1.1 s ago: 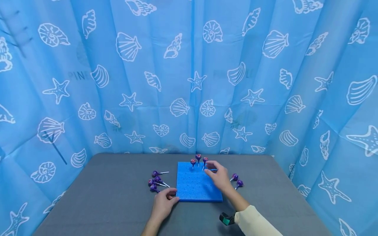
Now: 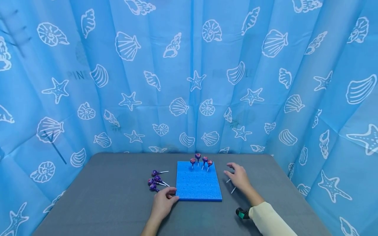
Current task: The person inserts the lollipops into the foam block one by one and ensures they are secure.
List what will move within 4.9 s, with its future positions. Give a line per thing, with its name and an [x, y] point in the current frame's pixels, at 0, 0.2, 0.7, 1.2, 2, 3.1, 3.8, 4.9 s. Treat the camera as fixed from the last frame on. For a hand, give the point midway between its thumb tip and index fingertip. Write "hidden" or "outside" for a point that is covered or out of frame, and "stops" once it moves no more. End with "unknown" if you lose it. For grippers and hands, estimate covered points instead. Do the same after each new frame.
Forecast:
purple lollipop: [230, 180] [230, 180] [234, 176] [235, 175] [229, 167] [217, 164] [215, 166] [211, 169]
right hand: [230, 168] [232, 170] [236, 173] [237, 173] [231, 164] [222, 161] [218, 163] [214, 167]

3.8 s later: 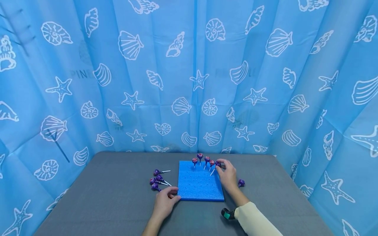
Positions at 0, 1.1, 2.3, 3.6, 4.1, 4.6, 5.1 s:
purple lollipop: [241, 184] [241, 184] hidden [241, 186] [241, 185] [239, 183] [233, 172]
right hand: [220, 163] [216, 168] [224, 170] [245, 181] [245, 182] [243, 178] [237, 168]

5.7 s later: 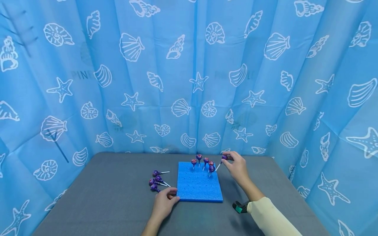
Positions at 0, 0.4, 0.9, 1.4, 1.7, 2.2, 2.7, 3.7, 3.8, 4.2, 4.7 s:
purple lollipop: [223, 160] [216, 157] [210, 158] [206, 163] [205, 164] [205, 165] stops
right hand: [226, 157] [219, 155] [211, 157] [207, 161] [206, 162] [206, 163] [206, 163] [207, 165] [207, 164] [209, 162] [217, 165]

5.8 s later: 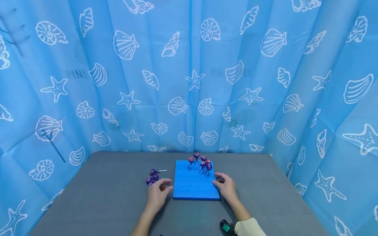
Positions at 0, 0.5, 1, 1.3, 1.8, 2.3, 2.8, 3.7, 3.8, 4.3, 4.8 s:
purple lollipop: [156, 172] [156, 172] [156, 172] [156, 172] [156, 171] [158, 169] [165, 165] [174, 168] [175, 167] [176, 165] [179, 164]
left hand: [175, 184] [166, 173] [158, 168] [158, 168] [158, 169] [159, 168] [168, 165] [175, 165] [176, 165] [179, 164] [183, 161]

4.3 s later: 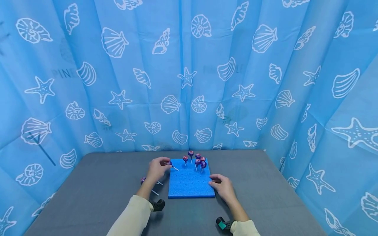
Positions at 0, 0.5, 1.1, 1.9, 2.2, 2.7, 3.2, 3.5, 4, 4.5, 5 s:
purple lollipop: [171, 165] [174, 163] [177, 163] [176, 162] [177, 163] stops
left hand: [173, 163] [177, 160] [181, 160] [180, 160] [182, 160] [183, 162] [183, 161] [182, 161] [177, 164] [171, 169] [164, 175]

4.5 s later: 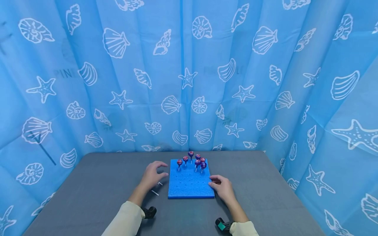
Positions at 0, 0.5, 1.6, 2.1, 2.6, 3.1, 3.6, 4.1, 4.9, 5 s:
purple lollipop: [160, 184] [160, 184] [153, 179] [154, 177] [159, 173] [167, 172] [170, 170] [171, 168] [178, 166] [178, 165]
left hand: [171, 170] [164, 175] [156, 176] [156, 174] [161, 170] [167, 168] [171, 167] [174, 166] [181, 165] [181, 166]

